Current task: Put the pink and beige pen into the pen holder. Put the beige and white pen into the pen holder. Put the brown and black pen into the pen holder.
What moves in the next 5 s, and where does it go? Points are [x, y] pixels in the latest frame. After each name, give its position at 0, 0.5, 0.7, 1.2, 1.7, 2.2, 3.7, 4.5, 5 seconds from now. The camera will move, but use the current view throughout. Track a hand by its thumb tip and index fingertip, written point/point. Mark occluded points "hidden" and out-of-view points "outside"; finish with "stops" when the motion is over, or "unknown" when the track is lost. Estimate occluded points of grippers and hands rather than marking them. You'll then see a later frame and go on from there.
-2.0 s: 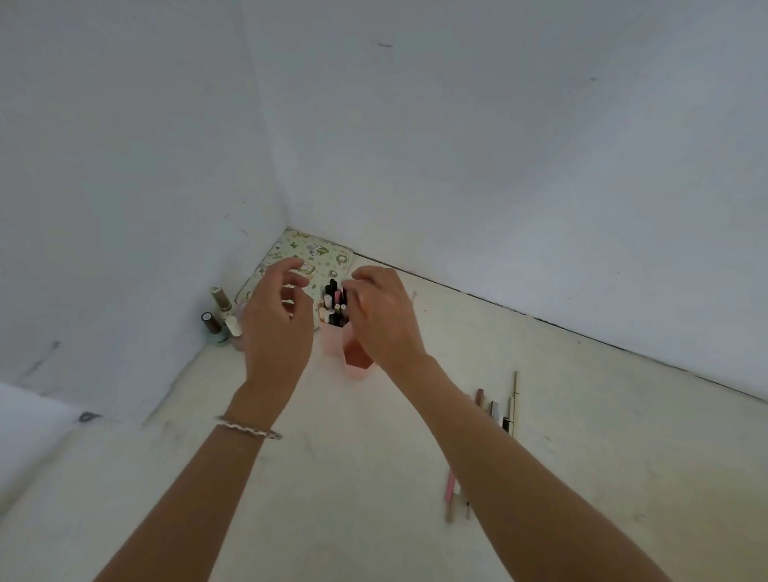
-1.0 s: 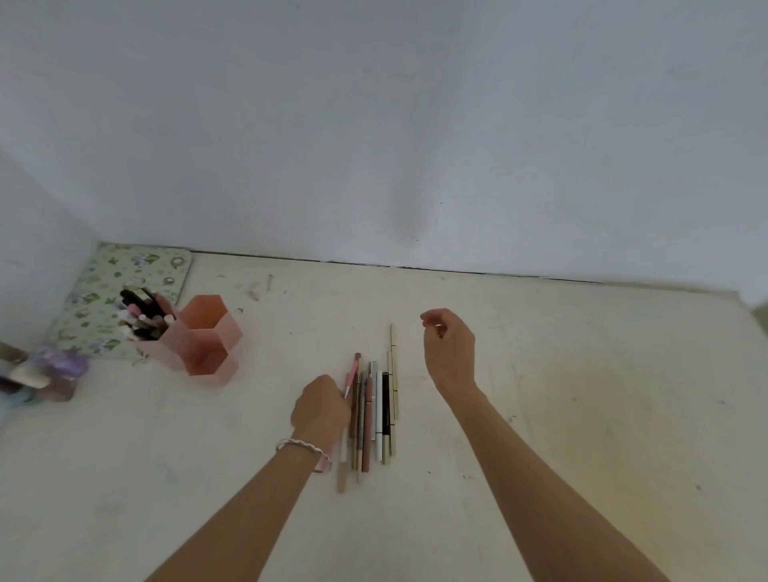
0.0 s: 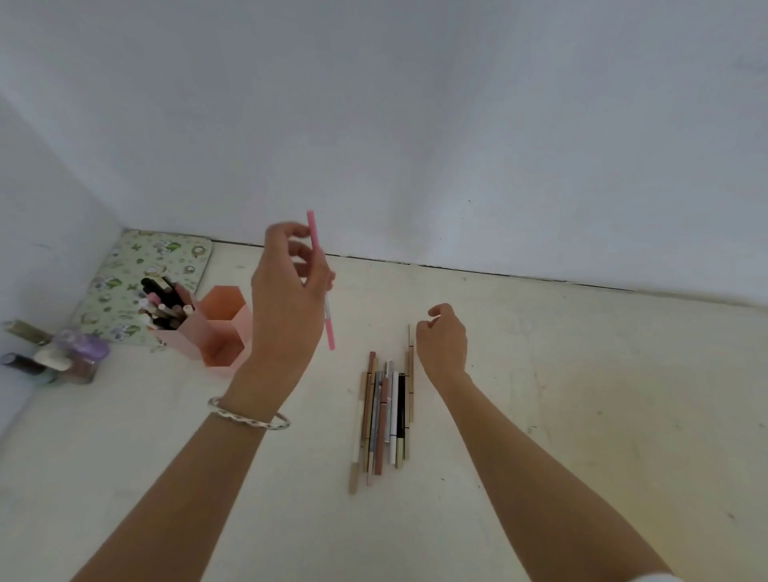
pink pen: [322, 280] [203, 255] [171, 247] [223, 278] stops
slim beige-gold pen: [410, 372] [410, 312] [355, 247] [254, 251] [228, 278] [228, 278] [228, 278] hidden hidden
beige and cream pen: [358, 432] [358, 432] [358, 432] [358, 432] [358, 432] [358, 445] [209, 279] stops
slim whitish metallic pen: [407, 420] [407, 420] [407, 420] [407, 420] [407, 420] [407, 420] [232, 257] [235, 274] [235, 274]
brown pen: [368, 402] [368, 402] [368, 402] [368, 402] [368, 402] [368, 402] [368, 402] [346, 365] [380, 329]
black pen with gold cap: [401, 419] [401, 419] [401, 419] [401, 419] [401, 419] [401, 419] [401, 419] [401, 419] [483, 430]
left hand: [318, 245]/[310, 234] [184, 227]/[153, 192] [158, 220]/[140, 198] [134, 241]/[125, 200] [267, 323]/[273, 310] [365, 373]/[359, 389] [116, 251]/[103, 215] [345, 380]/[334, 367] [385, 332]/[375, 279]
right hand: [429, 324]/[432, 313] [416, 271]/[416, 250] [379, 210]/[383, 183] [282, 224]/[284, 202] [340, 245]/[345, 205] [449, 317]/[449, 289] [262, 234]/[255, 227] [473, 292]/[462, 268] [489, 406]/[484, 395]

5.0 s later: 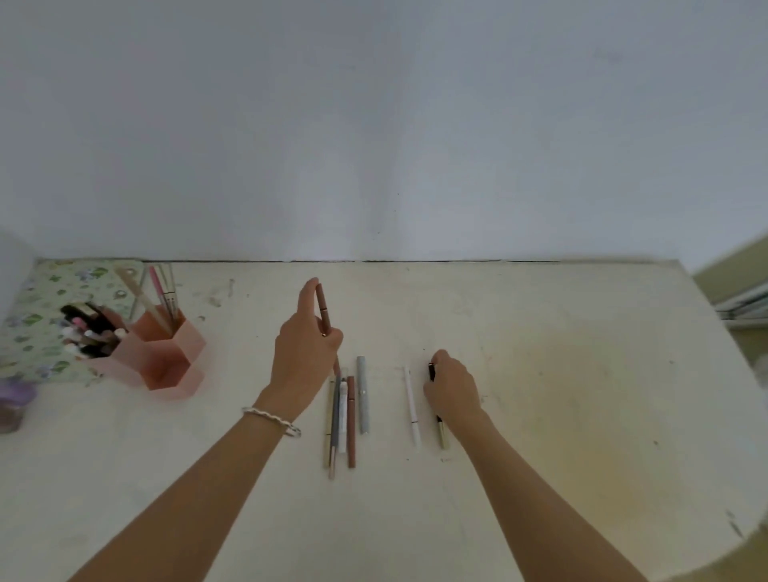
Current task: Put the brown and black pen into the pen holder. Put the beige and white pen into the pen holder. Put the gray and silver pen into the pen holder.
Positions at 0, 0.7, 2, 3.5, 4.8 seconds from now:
brown pen: [328, 326] [124, 288] [145, 315] stops
black pen with gold cap: [437, 407] [254, 279] [174, 306] stops
slim beige pen: [329, 422] [329, 422] [330, 414] [121, 296] [129, 307]
slim white pen: [412, 407] [412, 407] [412, 407] [213, 255] [140, 323]
slim gray pen: [335, 426] [335, 426] [335, 426] [335, 426] [333, 378]
left hand: [333, 329]/[317, 279] [123, 283]/[104, 261] [340, 379]/[325, 384] [121, 287]/[103, 264] [322, 381]/[324, 375]
right hand: [442, 384]/[437, 375] [261, 258]/[262, 227] [438, 326]/[429, 299] [232, 240]/[229, 216] [388, 322]/[376, 300]

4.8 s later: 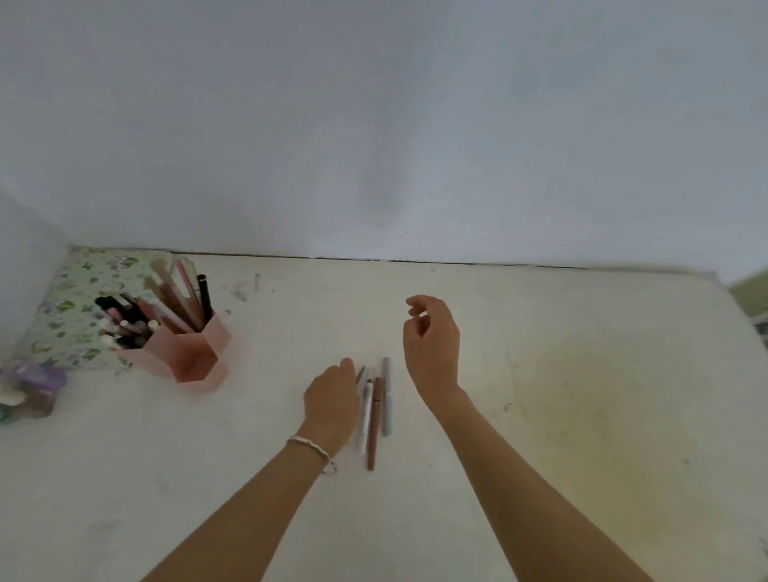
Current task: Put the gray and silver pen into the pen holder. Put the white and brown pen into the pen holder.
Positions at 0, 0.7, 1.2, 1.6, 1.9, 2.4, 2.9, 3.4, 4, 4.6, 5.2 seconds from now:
pink hexagonal pen holder: [184, 354] [184, 354] [184, 354] [184, 354] [184, 354] [184, 354] [184, 354] [184, 354] [184, 354] [184, 354] [184, 328]
slim gray pen: [359, 378] [334, 322] [162, 278] [177, 298] hidden hidden hidden hidden hidden hidden hidden
thick silver pen: [386, 396] [390, 403] [337, 295] [235, 268] [201, 308] [203, 316] stops
white pen with dark tip: [365, 416] [365, 416] [365, 416] [365, 416] [365, 416] [365, 416] [362, 349] [316, 309] [166, 297] [173, 292] [173, 292]
reddish-brown pen: [374, 424] [374, 424] [374, 424] [374, 424] [374, 424] [374, 424] [374, 424] [383, 388] [250, 283] [192, 299] [207, 288]
left hand: [348, 380]/[350, 375] [340, 302]/[335, 272] [159, 263]/[125, 217] [118, 291]/[105, 248] [57, 287]/[24, 231] [349, 376]/[346, 366] [361, 356]/[353, 323] [324, 311]/[313, 266] [163, 292]/[157, 276] [56, 277]/[18, 226] [176, 304]/[134, 291]
right hand: [419, 325]/[408, 302] [401, 357]/[396, 347] [348, 255]/[348, 249] [257, 250]/[255, 238] [204, 296]/[199, 292] [371, 276]/[359, 263] [431, 332]/[420, 323] [384, 353]/[379, 341] [281, 247]/[282, 232] [192, 294]/[184, 290] [196, 361]/[222, 327]

